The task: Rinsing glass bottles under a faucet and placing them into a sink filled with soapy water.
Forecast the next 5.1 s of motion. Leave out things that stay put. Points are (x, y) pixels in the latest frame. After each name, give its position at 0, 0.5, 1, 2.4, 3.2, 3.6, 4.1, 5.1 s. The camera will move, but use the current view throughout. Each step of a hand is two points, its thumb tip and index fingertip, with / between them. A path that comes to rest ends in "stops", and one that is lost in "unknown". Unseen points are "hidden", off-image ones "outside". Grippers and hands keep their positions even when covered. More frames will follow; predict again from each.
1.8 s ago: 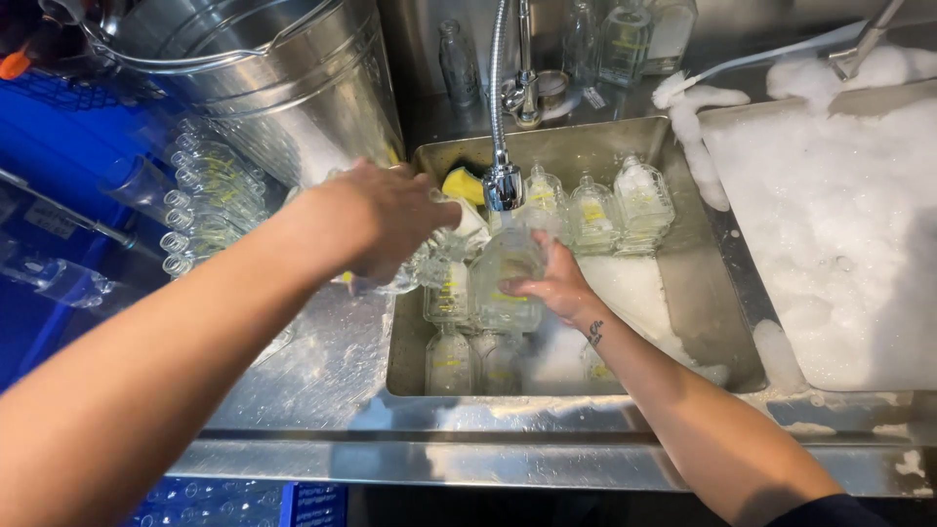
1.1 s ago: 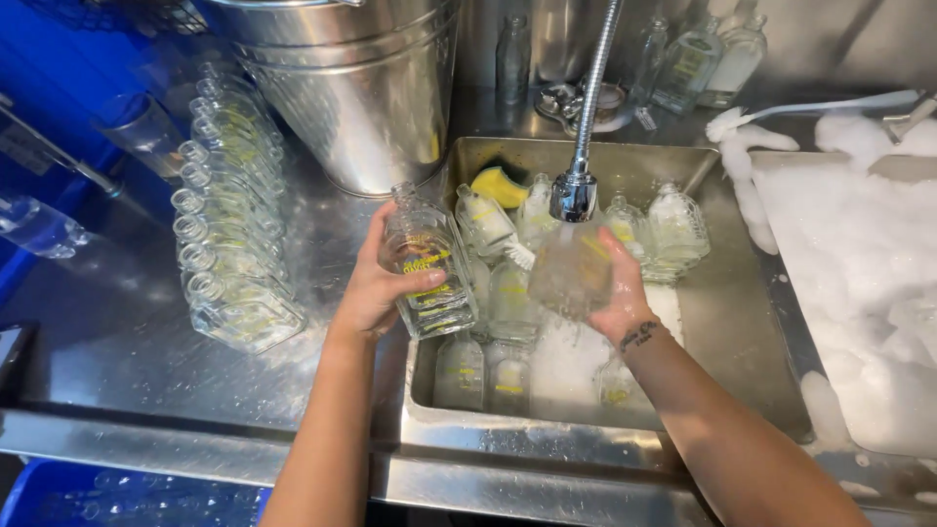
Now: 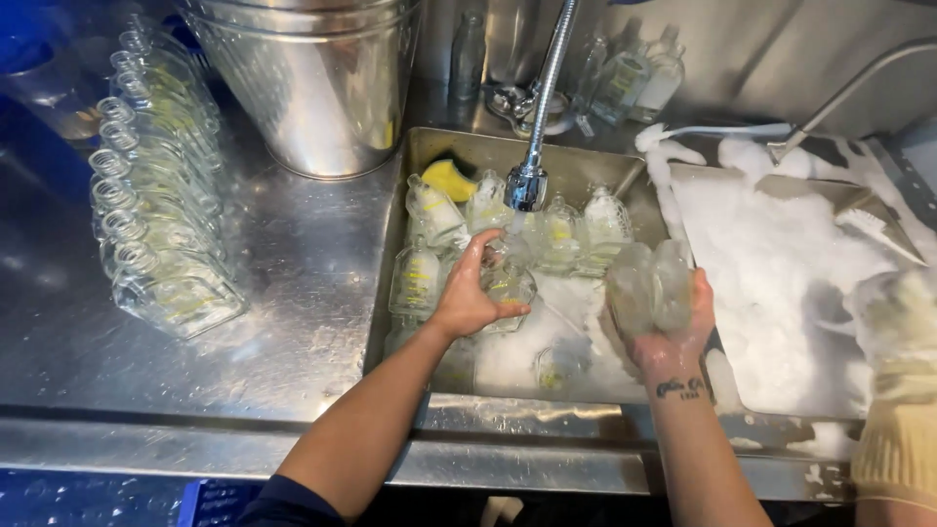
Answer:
pair of clear glass bottles: (649, 288) (658, 303) (674, 313) (649, 290) (637, 280) (637, 282) (652, 279) (636, 282)
right hand: (694, 277)/(655, 261) (700, 285)/(664, 271) (730, 291)/(688, 278) (686, 270)/(643, 259) (681, 261)/(636, 258) (681, 262)/(636, 258) (685, 270)/(642, 261) (666, 261)/(618, 265)

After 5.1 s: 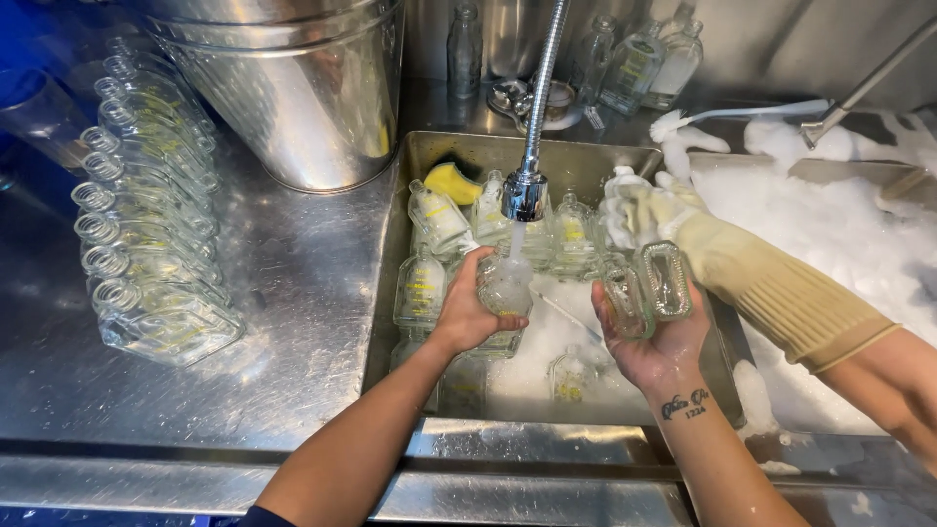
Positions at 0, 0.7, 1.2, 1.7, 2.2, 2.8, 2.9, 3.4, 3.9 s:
pair of clear glass bottles: (502, 300) (525, 316) (452, 247) (459, 225) (469, 235) (481, 242) (480, 239) (483, 237) (488, 237)
pair of clear glass bottles: (646, 290) (676, 285) (526, 304) (510, 297) stops
left hand: (527, 320)/(491, 248) (558, 301)/(545, 257) (430, 278)/(484, 227) (448, 240)/(494, 208) (448, 249)/(500, 206) (461, 258)/(512, 209) (455, 259)/(508, 209) (463, 258)/(514, 207) (462, 252)/(516, 208)
right hand: (679, 266)/(626, 271) (732, 265)/(677, 242) (517, 335)/(527, 259) (498, 339)/(508, 259) (505, 330)/(515, 257) stops

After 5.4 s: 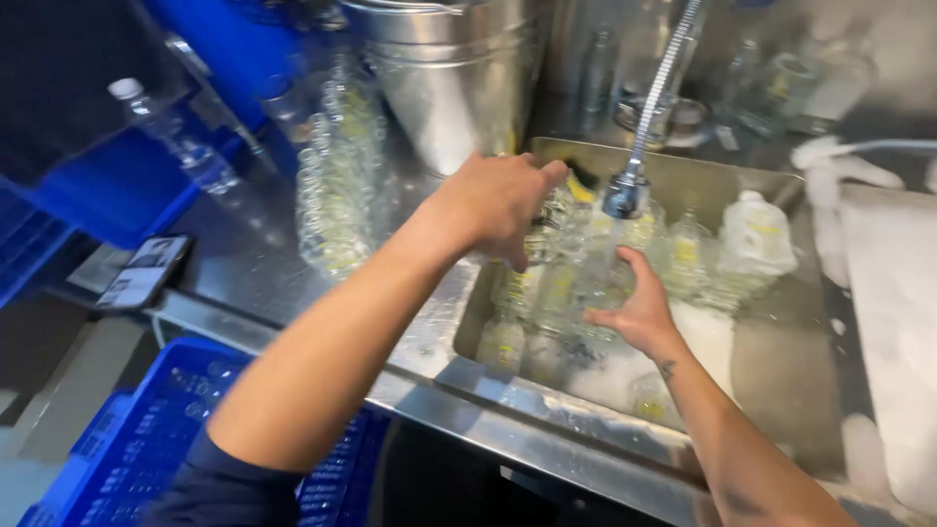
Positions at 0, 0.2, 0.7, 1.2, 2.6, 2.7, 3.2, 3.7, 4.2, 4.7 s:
pair of clear glass bottles: (534, 227) (420, 246) (333, 289) (333, 281) stops
pair of clear glass bottles: (600, 290) (602, 292) (598, 297) (599, 294) (601, 276) (608, 271) (599, 279) (598, 279) (597, 278) (622, 259)
left hand: (512, 264)/(551, 188) (451, 276)/(404, 191) (369, 301)/(303, 247) (362, 295)/(302, 243) (602, 332)/(597, 243) (612, 325)/(602, 240) (613, 327)/(603, 254) (611, 321)/(599, 255) (618, 302)/(596, 252) (629, 257)/(607, 229)
right hand: (587, 317)/(617, 250) (589, 320)/(621, 254) (588, 324)/(614, 264) (590, 323)/(615, 263) (580, 300)/(620, 240) (581, 299)/(620, 241) (575, 303)/(606, 244) (576, 299)/(610, 240) (591, 269)/(626, 237) (656, 230)/(642, 244)

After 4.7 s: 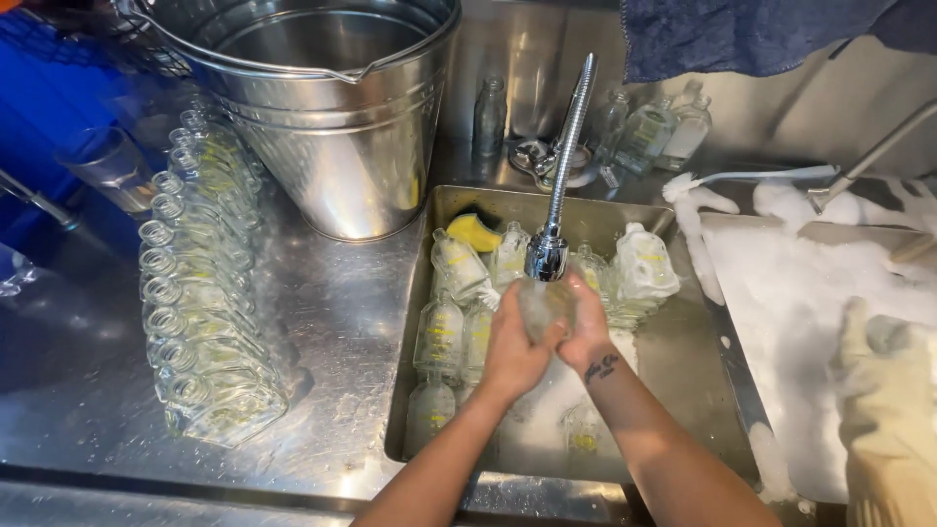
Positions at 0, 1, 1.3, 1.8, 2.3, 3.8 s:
pair of clear glass bottles: (545, 307) (569, 306) (502, 350) (578, 315) (575, 314) (544, 337)
left hand: (560, 316)/(531, 284) (501, 199)/(502, 196) (524, 145)/(507, 145) (532, 161)/(523, 148) (452, 372)/(440, 374) (240, 435)/(170, 363)
right hand: (567, 272)/(554, 283) (595, 273)/(574, 282) (517, 322)/(510, 322) (621, 312)/(581, 315) (617, 316)/(580, 311) (578, 320)/(550, 317)

